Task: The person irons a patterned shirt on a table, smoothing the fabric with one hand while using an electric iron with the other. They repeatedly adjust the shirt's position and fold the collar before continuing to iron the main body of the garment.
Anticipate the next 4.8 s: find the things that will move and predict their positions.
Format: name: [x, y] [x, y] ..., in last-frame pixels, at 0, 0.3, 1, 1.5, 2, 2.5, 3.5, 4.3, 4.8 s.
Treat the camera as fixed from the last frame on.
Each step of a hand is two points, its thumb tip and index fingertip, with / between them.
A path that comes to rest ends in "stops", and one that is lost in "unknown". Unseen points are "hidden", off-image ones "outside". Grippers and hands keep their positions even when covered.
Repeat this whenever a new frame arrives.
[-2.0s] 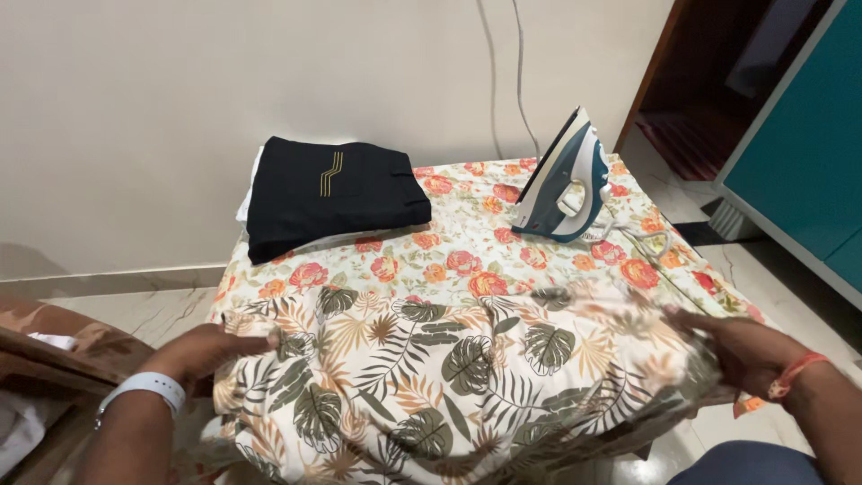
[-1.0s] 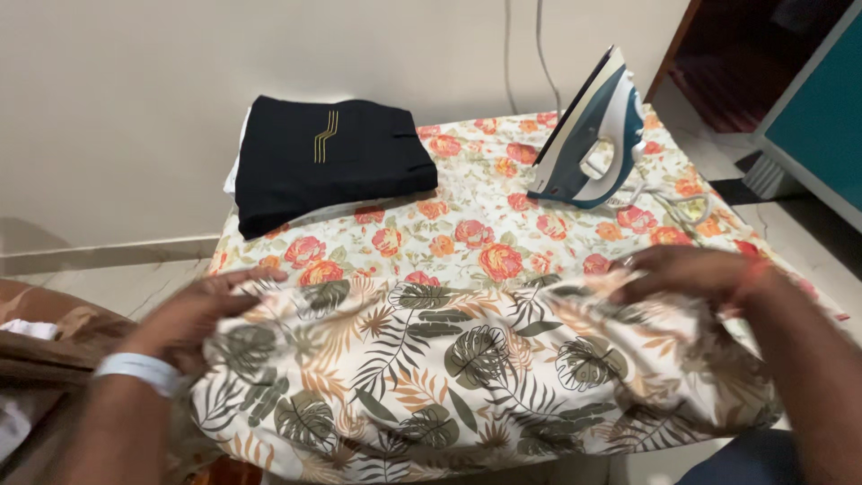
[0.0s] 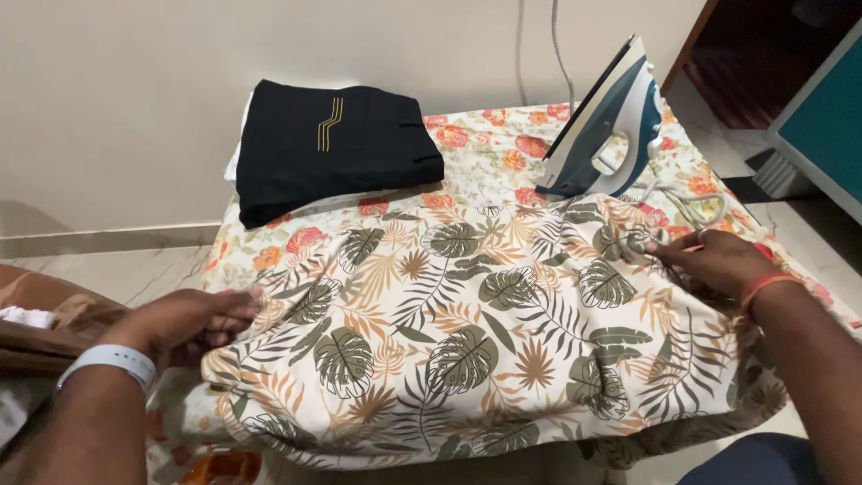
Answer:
leaf-patterned shirt: [485, 330] [489, 333] [490, 338] [481, 336] [499, 330] [493, 330] [484, 346] [483, 339] [495, 344]
left hand: [250, 303]/[240, 324] [233, 268]/[245, 278] [264, 296]/[275, 294] [289, 262]/[253, 261] [265, 245]/[279, 255] [200, 216]/[232, 236] [208, 241]/[190, 244] [127, 207]/[143, 205] [17, 202]/[42, 236]
right hand: [653, 254]/[670, 270] [701, 221]/[697, 236] [672, 273]/[681, 288] [636, 224]/[642, 232] [737, 199]/[731, 210] [764, 176]/[721, 177] [713, 226]/[710, 228] [844, 183]/[827, 195] outside/[858, 176]

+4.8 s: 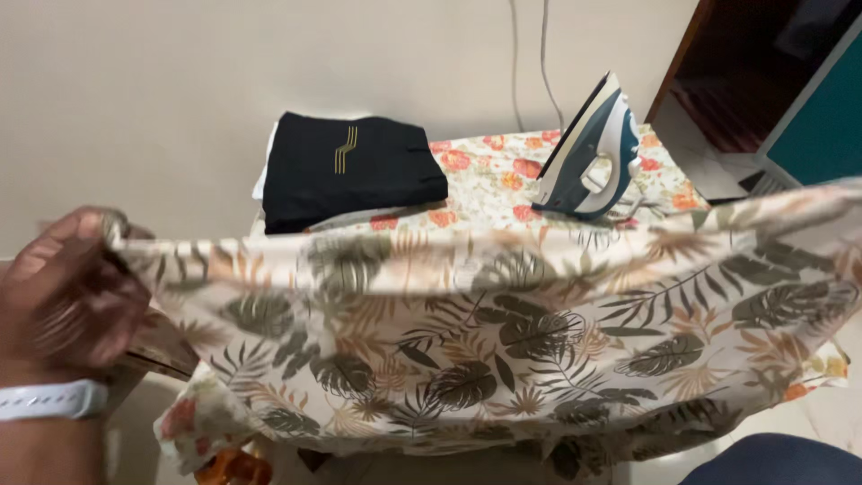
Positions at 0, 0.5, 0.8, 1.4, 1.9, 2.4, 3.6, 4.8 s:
leaf-patterned shirt: [478, 337] [485, 368] [487, 317] [481, 306] [499, 326] [500, 311] [488, 320] [488, 320]
teal and white electric iron: [591, 156] [591, 156] [591, 156] [591, 156] [591, 156] [591, 156] [532, 147] [488, 147]
left hand: [91, 226]/[109, 252] [138, 205]/[155, 217] [236, 241]/[250, 243] [267, 224]/[269, 224] [315, 250]/[291, 219] [395, 289]/[366, 257] stops
right hand: [813, 177]/[797, 188] [840, 137]/[817, 148] [736, 169]/[732, 171] [684, 173]/[682, 174] [657, 189]/[654, 197] [645, 219]/[640, 210] [548, 154]/[562, 154] [621, 150]/[618, 157]

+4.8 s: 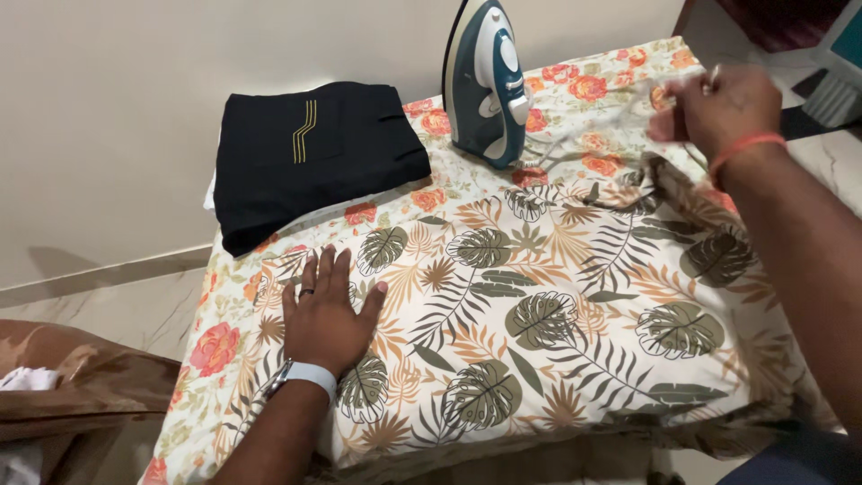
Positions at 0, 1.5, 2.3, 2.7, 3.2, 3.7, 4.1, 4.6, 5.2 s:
right hand: [670, 83]/[664, 92] [613, 224]/[623, 217] [561, 236]/[540, 193] [575, 191]/[577, 199] [590, 225]/[573, 218] [591, 219]/[594, 220] [610, 233]/[623, 220] [607, 218]/[611, 219] [620, 84]/[635, 71]

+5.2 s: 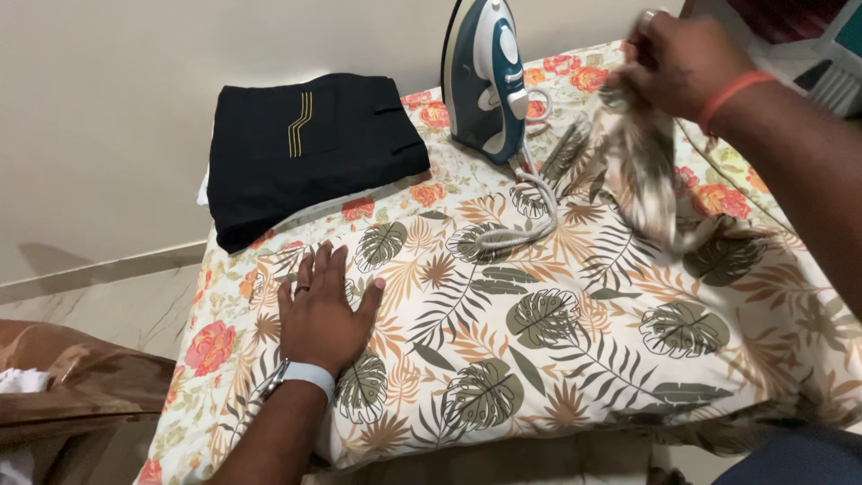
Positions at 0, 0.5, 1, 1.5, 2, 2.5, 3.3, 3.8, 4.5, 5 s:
leaf-patterned shirt: [512, 313] [508, 311] [514, 309] [515, 309] [519, 309] [528, 300] [523, 307] [521, 314] [511, 307] [514, 312]
right hand: [619, 69]/[635, 54] [624, 70]/[621, 17] [681, 206]/[717, 208] [757, 208]/[776, 217] [768, 275]/[765, 268] outside [854, 250]/outside [619, 271]/[618, 216] [672, 175]/[686, 174] [681, 159]/[692, 147]

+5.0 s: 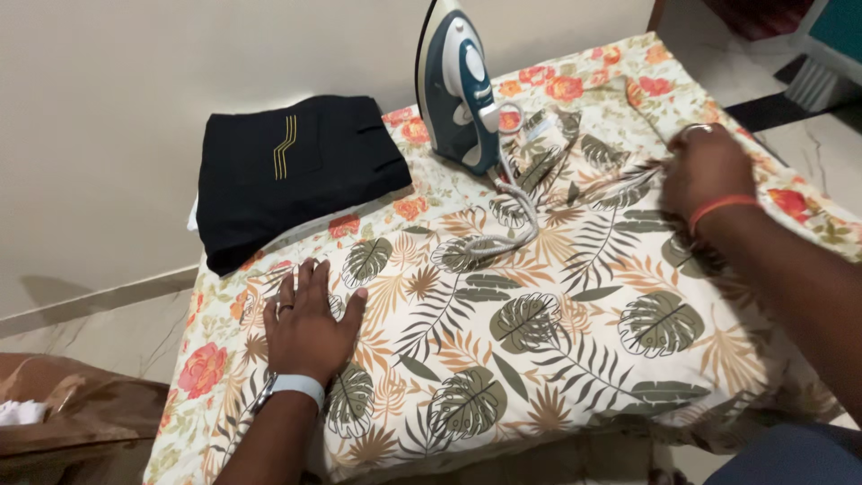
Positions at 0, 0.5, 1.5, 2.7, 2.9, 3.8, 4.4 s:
leaf-patterned shirt: [504, 317] [507, 317] [507, 317] [509, 322] [512, 322] [516, 336] [513, 326]
left hand: [362, 293]/[321, 262] [362, 292]/[319, 260] [358, 292]/[316, 261] [194, 332]/[209, 333] [220, 381]/[229, 387] [228, 450]/[236, 438] [213, 438]/[221, 449]
right hand: [663, 157]/[673, 144] [565, 246]/[567, 212] [550, 221]/[538, 203] [604, 158]/[605, 158] [615, 144]/[605, 153] [391, 415]/[393, 376] [380, 379]/[393, 366]

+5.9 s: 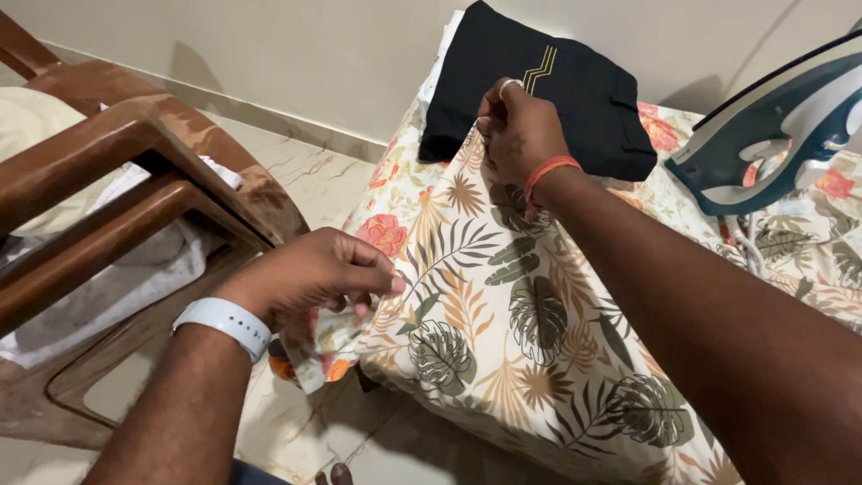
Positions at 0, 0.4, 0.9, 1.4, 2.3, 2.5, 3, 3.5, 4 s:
leaf-patterned shirt: [620, 344] [620, 345] [629, 329] [622, 326] [610, 338] [603, 349] [645, 369] [612, 358] [609, 352]
left hand: [400, 293]/[391, 299] [380, 337]/[358, 338] [419, 295]/[410, 292] [378, 291]/[375, 284] [368, 299]/[357, 300] [364, 317]/[341, 308] [506, 296]/[475, 235] [488, 289]/[458, 226] [486, 288]/[461, 225]
right hand: [493, 127]/[481, 119] [492, 122]/[484, 117] [549, 54]/[560, 50] [542, 66]/[543, 69] [463, 192]/[465, 137] [450, 205]/[444, 160] [699, 248]/[694, 249] [802, 258]/[816, 259] [841, 234]/[842, 232]

